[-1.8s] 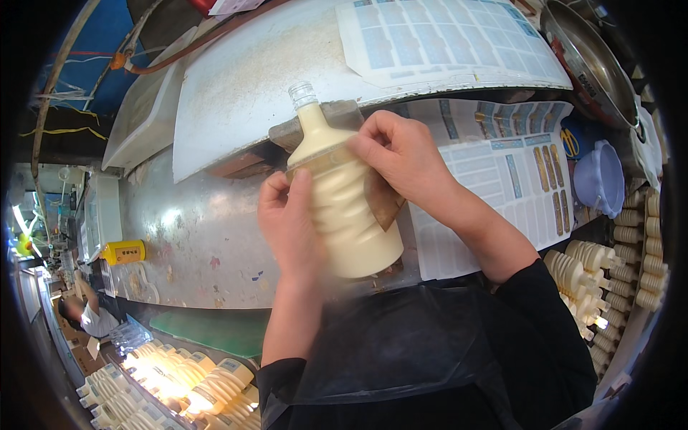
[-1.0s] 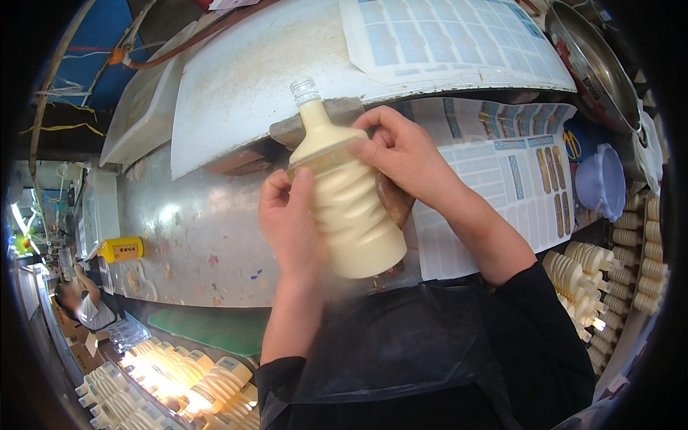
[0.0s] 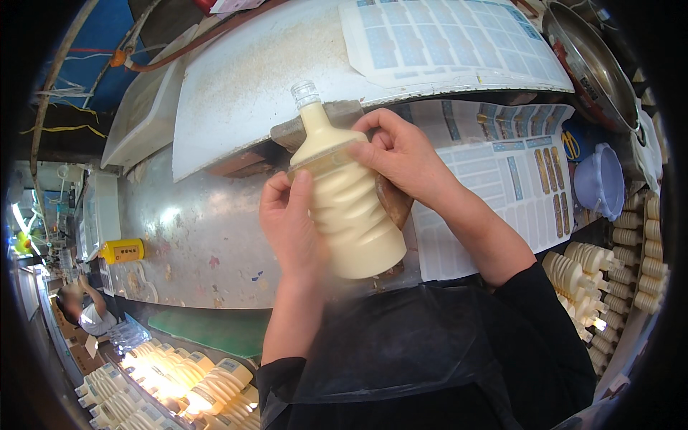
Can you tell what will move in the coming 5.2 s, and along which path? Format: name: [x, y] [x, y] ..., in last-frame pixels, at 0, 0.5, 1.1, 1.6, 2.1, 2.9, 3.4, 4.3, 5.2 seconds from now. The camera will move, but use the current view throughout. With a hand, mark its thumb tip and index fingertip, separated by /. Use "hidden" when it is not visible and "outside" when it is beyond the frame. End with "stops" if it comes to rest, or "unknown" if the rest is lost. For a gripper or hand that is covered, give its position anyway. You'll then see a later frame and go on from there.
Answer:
brown squeegee card: [394, 201] [403, 198] [398, 198] [398, 197] [393, 199] [378, 153] [389, 163] [399, 197] [405, 197]
gold label decal: [328, 160] [333, 159] [333, 159] [333, 159] [334, 158] [330, 161] [335, 159] [338, 160] [343, 161]
left hand: [302, 174]/[298, 181] [301, 159]/[293, 148] [315, 154]/[298, 146] [309, 156]/[299, 146] [309, 157]/[300, 146] [305, 157]/[303, 146] [266, 165]/[318, 143] [287, 159]/[320, 142] [305, 161]/[322, 146]
right hand: [351, 146]/[356, 138] [359, 137]/[346, 133] [354, 145]/[344, 135] [357, 139]/[345, 134] [353, 142]/[344, 134] [387, 134]/[378, 110] [379, 136]/[373, 125] [355, 149]/[361, 132] [363, 149]/[362, 133]

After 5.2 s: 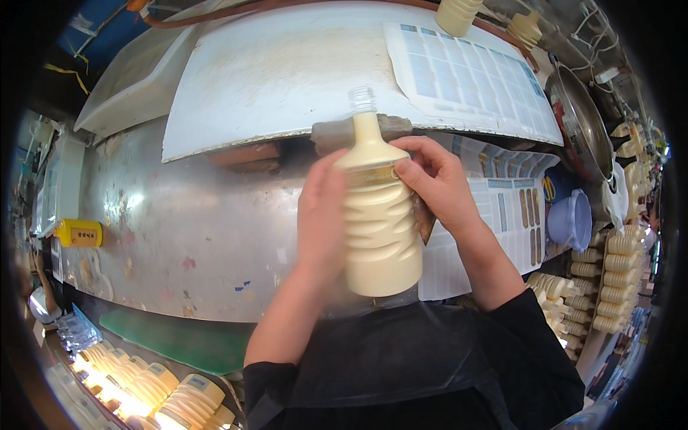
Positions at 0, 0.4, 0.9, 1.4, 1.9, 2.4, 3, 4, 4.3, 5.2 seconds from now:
brown squeegee card: [426, 217] [430, 207] [439, 151] [431, 144] [421, 136] [408, 125] [349, 123] [395, 139] [357, 126] [407, 130]
left hand: [338, 166]/[351, 155] [327, 167]/[343, 153] [319, 165]/[335, 153] [317, 168]/[339, 153] [308, 172]/[346, 154] [317, 171]/[347, 153] [329, 174]/[350, 153] [334, 170]/[339, 159] [340, 165]/[339, 158] [390, 223]/[328, 162]
right hand: [395, 166]/[392, 150] [415, 146]/[393, 148] [446, 157]/[449, 135] [388, 238]/[376, 216] [376, 243]/[355, 222] [406, 135]/[408, 97] [369, 148]/[360, 107] [405, 143]/[405, 108] [377, 146]/[373, 105] [415, 135]/[418, 104]

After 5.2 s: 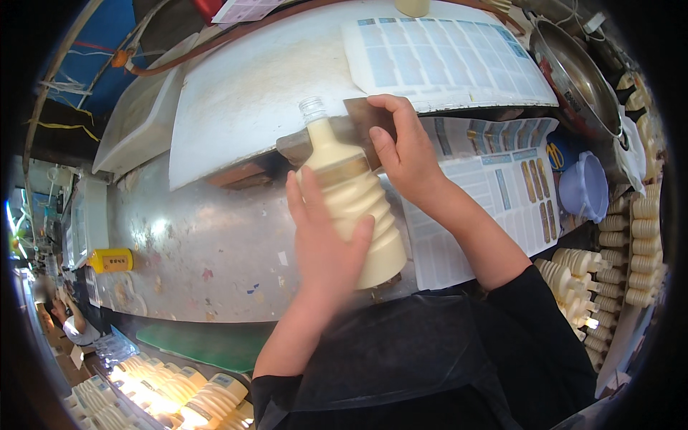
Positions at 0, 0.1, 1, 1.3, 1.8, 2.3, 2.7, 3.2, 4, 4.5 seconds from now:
cream ribbed glass bottle: [353, 210] [351, 209] [349, 210] [366, 231] [354, 208] [352, 208] [360, 223] [354, 209] [353, 204] [348, 212]
brown squeegee card: [367, 126] [363, 125] [325, 131] [286, 144] [345, 131] [377, 121] [291, 142] [346, 130] hidden hidden
gold label decal: [340, 171] [338, 171] [326, 174] [330, 173] [335, 172] [336, 170] [336, 170] [336, 170] hidden hidden
left hand: [366, 218]/[298, 171] [363, 218]/[294, 172] [371, 215]/[321, 178] [375, 211]/[330, 176] [371, 221]/[306, 173] [362, 223]/[298, 182] [375, 215]/[310, 178] [361, 219]/[308, 171] [363, 211]/[297, 179] [363, 211]/[285, 175]
right hand: [376, 129]/[372, 98] [374, 130]/[371, 98] [340, 133]/[332, 101] [299, 153]/[294, 133] [353, 133]/[343, 100] [379, 124]/[378, 92] [305, 151]/[293, 124] [353, 133]/[347, 103] [319, 219]/[306, 206] [334, 169]/[334, 149]

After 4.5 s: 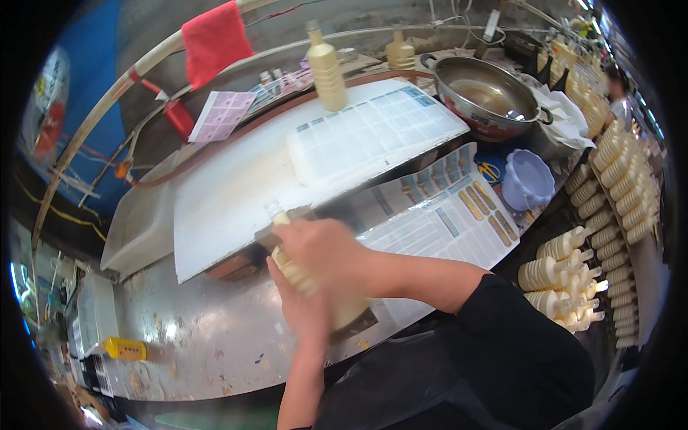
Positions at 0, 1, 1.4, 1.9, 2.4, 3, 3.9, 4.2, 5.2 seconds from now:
brown squeegee card: hidden [442, 226] [432, 221] hidden hidden hidden [402, 321] [396, 327] [396, 320]
gold label decal: hidden [294, 254] [289, 253] [291, 252] [292, 251] [291, 255] [297, 241] stops
left hand: [326, 273]/[266, 259] [322, 299]/[276, 275] [318, 297]/[275, 277] [317, 298]/[276, 276] [316, 298]/[277, 274] [318, 302]/[277, 278] [297, 317]/[291, 293] [326, 308]/[298, 294] [322, 311]/[297, 293]
right hand: [296, 247]/[292, 232] [426, 195]/[420, 186] [420, 194]/[413, 184] [417, 186]/[414, 184] [422, 191]/[419, 190] [501, 103]/[506, 104] [356, 288]/[353, 289] [360, 294]/[360, 294] [355, 296]/[353, 276]

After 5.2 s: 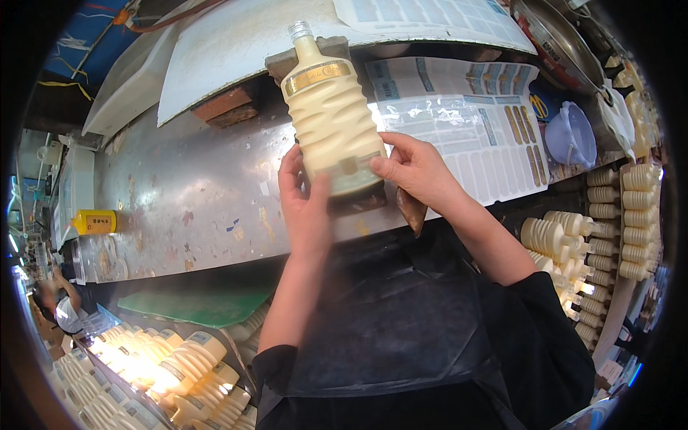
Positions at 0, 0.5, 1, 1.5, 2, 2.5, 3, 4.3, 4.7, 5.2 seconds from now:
brown squeegee card: [412, 210] [411, 209] [412, 210] [410, 209] [422, 201] [416, 235] [421, 205] [412, 211] [405, 152] [402, 160]
grey-green label decal with gold emblem: [348, 168] [348, 167] [348, 168] [347, 168] [345, 169] [329, 173] [358, 161] [349, 168] stops
left hand: [325, 172]/[298, 145] [325, 173]/[298, 146] [322, 176]/[298, 145] [321, 176]/[297, 145] [343, 190]/[297, 153] [335, 190]/[306, 156] [353, 183]/[310, 157] [318, 176]/[308, 156] [319, 170]/[302, 150] [303, 168]/[306, 148]
right hand: [372, 164]/[373, 143] [371, 164]/[373, 139] [375, 162]/[372, 139] [373, 161]/[372, 138] [392, 151]/[374, 142] [392, 173]/[366, 151] [395, 163]/[370, 154] [376, 159]/[368, 146] [406, 137]/[393, 132] [362, 217]/[345, 209]

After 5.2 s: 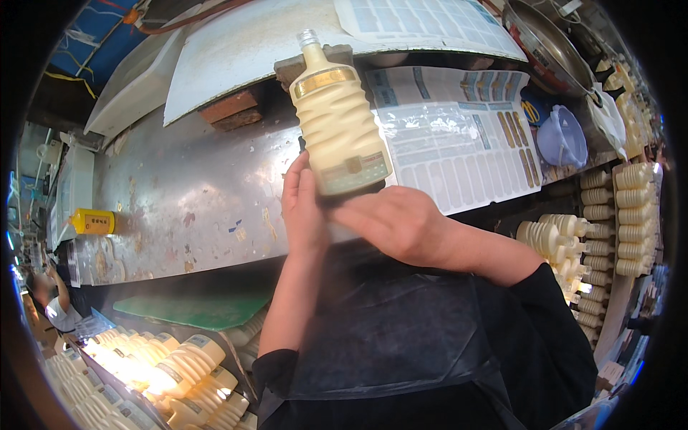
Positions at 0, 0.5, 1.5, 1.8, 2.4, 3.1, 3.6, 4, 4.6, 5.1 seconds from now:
brown squeegee card: [403, 161] [400, 168] hidden hidden [386, 148] [392, 178] [371, 187] [398, 174] [391, 135] hidden
grey-green label decal with gold emblem: [354, 167] [354, 167] [374, 158] [376, 158] [365, 162] [358, 167] [341, 175] [349, 169] [344, 163] [369, 155]
left hand: [308, 169]/[310, 151] [330, 170]/[305, 148] [355, 182]/[324, 147] [355, 180]/[324, 148] [362, 185]/[324, 148] [342, 170]/[306, 154] [313, 168]/[305, 153] [316, 171]/[305, 153] [339, 185]/[303, 154] [355, 177]/[320, 149]
right hand: [367, 213]/[350, 204] [405, 166]/[409, 143] [386, 206]/[377, 191] [372, 225]/[357, 215] [386, 157]/[384, 137] [397, 164]/[402, 150] [384, 175]/[386, 156] [406, 163]/[406, 148] [395, 141]/[392, 125] [389, 198]/[376, 191]

